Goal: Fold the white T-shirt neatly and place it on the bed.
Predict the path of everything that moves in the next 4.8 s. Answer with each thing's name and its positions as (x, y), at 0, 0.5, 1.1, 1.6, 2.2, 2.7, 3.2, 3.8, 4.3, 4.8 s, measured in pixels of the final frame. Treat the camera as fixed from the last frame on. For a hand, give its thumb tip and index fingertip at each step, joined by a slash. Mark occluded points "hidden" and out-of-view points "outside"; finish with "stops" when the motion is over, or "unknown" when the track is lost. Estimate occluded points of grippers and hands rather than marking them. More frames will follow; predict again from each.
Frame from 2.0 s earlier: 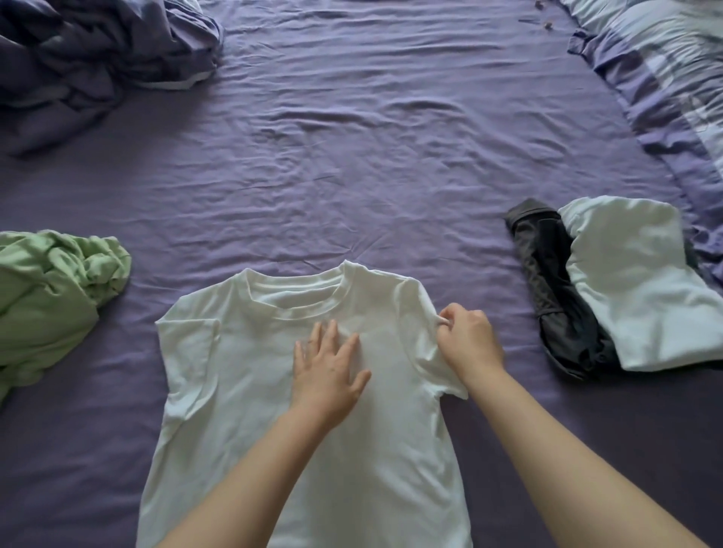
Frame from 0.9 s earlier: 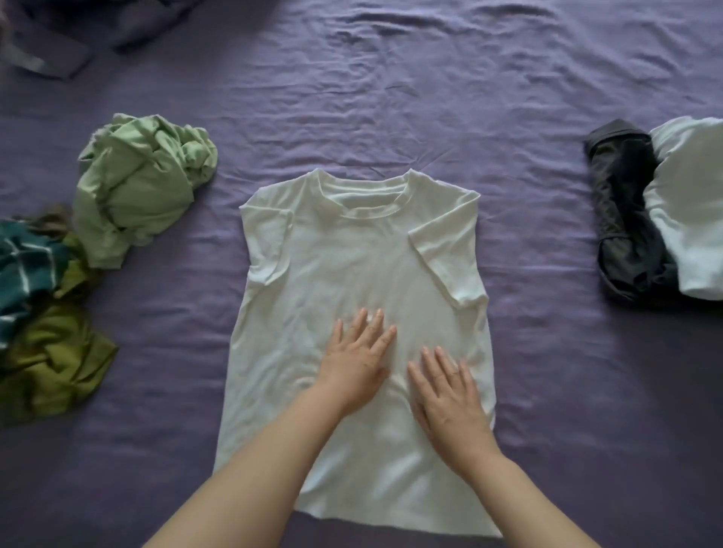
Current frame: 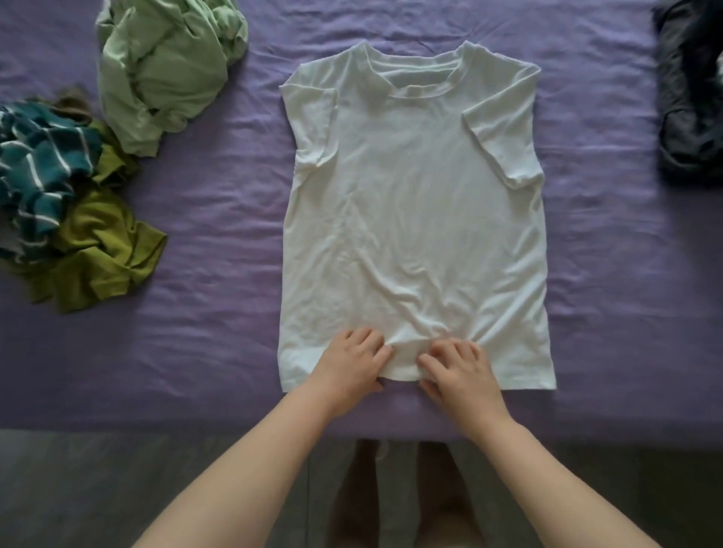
white T-shirt: (416, 215) (413, 190) (438, 120) (423, 84) (418, 78) (421, 97) (418, 60) (351, 64) (343, 100) (427, 20)
left hand: (370, 396)/(374, 362) (391, 283)/(382, 288) (356, 119)/(346, 135) (328, 45)/(324, 51) (401, 114)/(412, 93) (427, 131)/(413, 102) (466, 82)/(473, 78) (343, 91)/(344, 63) (320, 110)/(296, 129) (377, 36)/(376, 42)
right hand: (425, 379)/(426, 365) (429, 289)/(438, 279) (468, 133)/(483, 139) (494, 47)/(514, 60) (466, 86)/(475, 68) (484, 107)/(499, 82) (486, 100)/(515, 36) (421, 101)/(421, 76) (391, 116)/(404, 123) (469, 47)/(471, 39)

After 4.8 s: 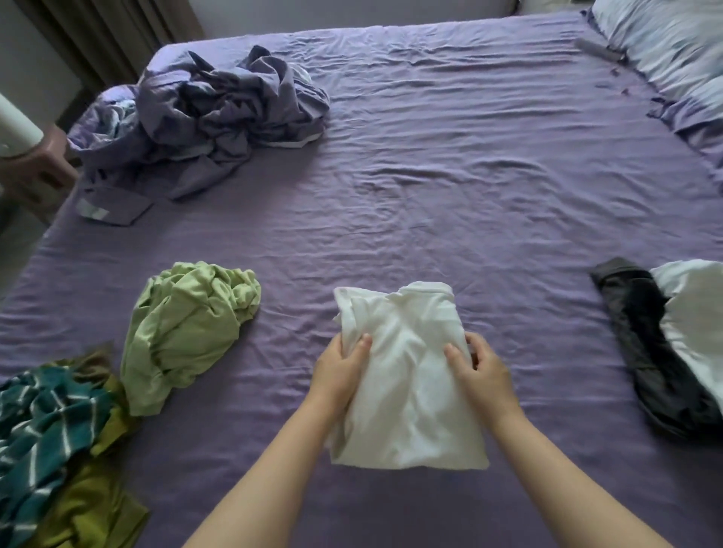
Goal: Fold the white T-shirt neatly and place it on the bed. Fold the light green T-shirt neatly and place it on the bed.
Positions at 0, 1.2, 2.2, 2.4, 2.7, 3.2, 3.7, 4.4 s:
white T-shirt: (407, 379) outside outside stops
light green T-shirt: (189, 325) (189, 325) (189, 325) (189, 325) (189, 325) (189, 316) (69, 336) hidden
left hand: (367, 335)/(367, 334) outside/(671, 302) (439, 455)/(422, 458) (322, 468)/(311, 471) (171, 452)/(170, 456) (155, 346)/(135, 331) outside unknown
right hand: (446, 346)/(447, 340) outside (512, 483)/(516, 452) (369, 442)/(375, 420) (211, 426)/(232, 399) (189, 343)/(209, 324) (59, 307)/(53, 238) unknown

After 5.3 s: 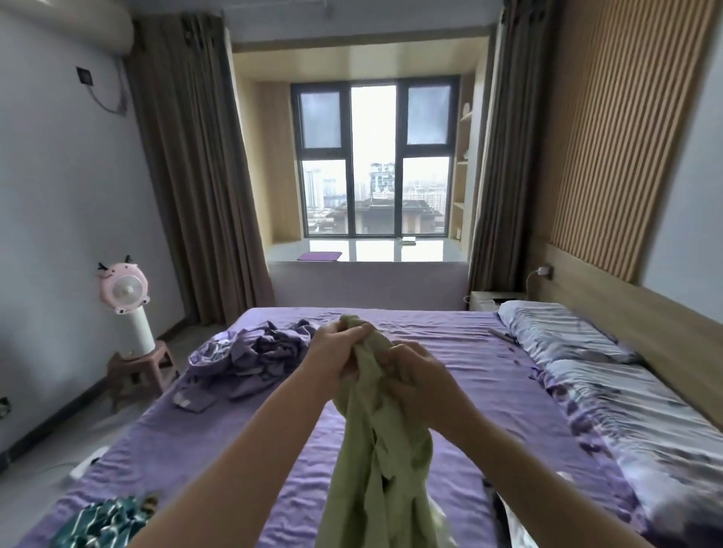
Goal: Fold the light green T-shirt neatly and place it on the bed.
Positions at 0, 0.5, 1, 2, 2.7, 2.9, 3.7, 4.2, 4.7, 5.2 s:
light green T-shirt: (378, 452) (340, 415) (326, 416) (338, 465) (343, 452) (336, 436) (345, 482) (374, 509) (378, 499) (362, 494)
left hand: (371, 329)/(369, 332) (346, 394)/(337, 318) (307, 310)/(308, 318) (293, 365)/(287, 370) (311, 381)/(316, 384) (314, 358)/(317, 360) (306, 363)/(301, 369) (340, 347)/(347, 346) (347, 417)/(345, 399) (329, 359)/(317, 377)
right hand: (384, 384)/(375, 361) (378, 274)/(374, 274) (371, 305)/(374, 303) (316, 338)/(322, 337) (376, 317)/(363, 315) (373, 308)/(361, 313) (399, 328)/(391, 340) (346, 364)/(347, 363) (367, 325)/(366, 329) (418, 321)/(415, 326)

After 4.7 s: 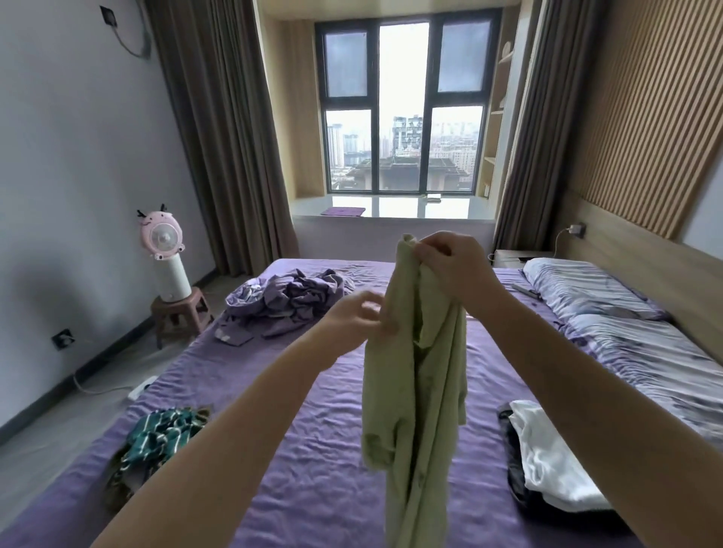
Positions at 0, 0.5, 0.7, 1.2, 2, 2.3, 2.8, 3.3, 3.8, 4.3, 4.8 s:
light green T-shirt: (416, 395) (404, 389) (410, 384) (452, 373) (398, 388) (374, 401) (246, 434) (243, 481) (334, 496) (347, 465) (352, 455)
left hand: (393, 323)/(390, 310) (380, 269)/(365, 290) (385, 287)/(373, 289) (424, 274)/(423, 279) (313, 246)/(313, 250) (301, 266)/(299, 266) (242, 235)/(243, 239) (247, 301)/(248, 304) (305, 409)/(306, 411) (324, 385)/(324, 385) (330, 381)/(327, 381)
right hand: (414, 242)/(412, 248) (460, 244)/(456, 249) (460, 245)/(457, 250) (435, 252)/(431, 253) (474, 291)/(471, 302) (449, 280)/(447, 291) (436, 255)/(436, 271) (391, 326)/(410, 344) (404, 432)/(404, 434) (401, 402)/(399, 401) (393, 398)/(392, 393)

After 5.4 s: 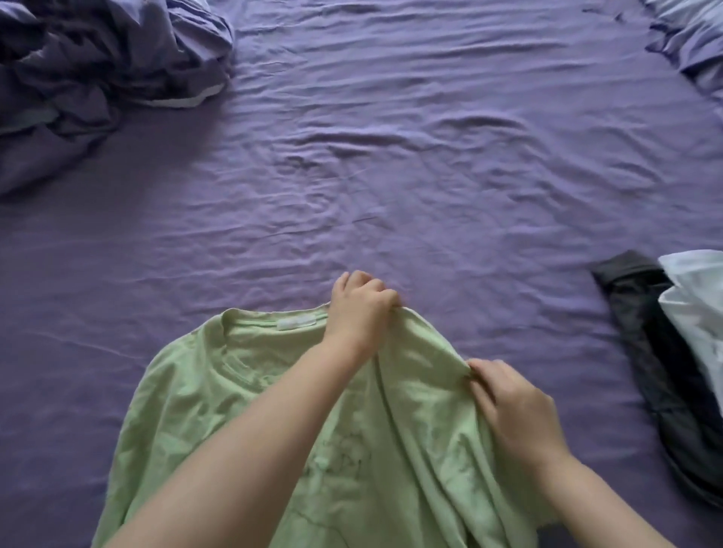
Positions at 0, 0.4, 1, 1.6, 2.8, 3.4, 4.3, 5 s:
light green T-shirt: (333, 469) (354, 462) (369, 471) (346, 474) (340, 527) (327, 520) (239, 498) (219, 522)
left hand: (388, 309)/(396, 299) (437, 324)/(442, 312) (462, 316)/(460, 305) (535, 405)/(520, 349) (411, 466)/(393, 419) (141, 481)/(106, 447) (76, 471)/(90, 446) (20, 440)/(16, 442)
right hand: (465, 383)/(461, 363) (494, 384)/(514, 364) (561, 387)/(569, 376) (569, 379)/(622, 359) (435, 424)/(430, 383) (204, 468)/(196, 427) (149, 387)/(136, 361) (150, 382)/(156, 371)

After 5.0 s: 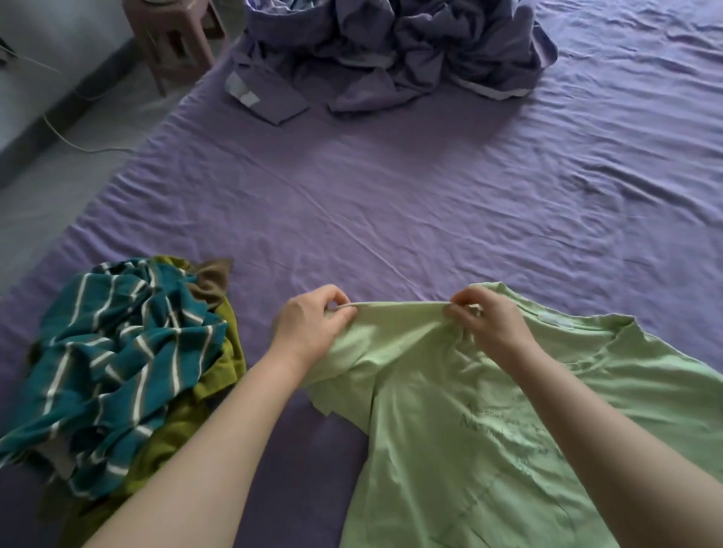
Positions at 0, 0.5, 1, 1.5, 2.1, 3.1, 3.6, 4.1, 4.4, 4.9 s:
light green T-shirt: (514, 452) (508, 438) (505, 429) (482, 441) (438, 430) (452, 426) (458, 436) (515, 494) (537, 522) outside
left hand: (355, 304)/(345, 303) (321, 288)/(307, 274) (415, 342)/(407, 298) (312, 324)/(278, 283) (322, 357)/(326, 326) (307, 335)/(282, 308) (349, 352)/(354, 313) (384, 431)/(389, 385) outside/(381, 497) outside
right hand: (443, 310)/(446, 304) (473, 299)/(485, 279) (485, 280)/(484, 259) (366, 315)/(376, 278) (308, 292)/(307, 288) (371, 295)/(361, 280) (369, 326)/(375, 295) (399, 429)/(414, 390) (460, 539)/(474, 500) outside

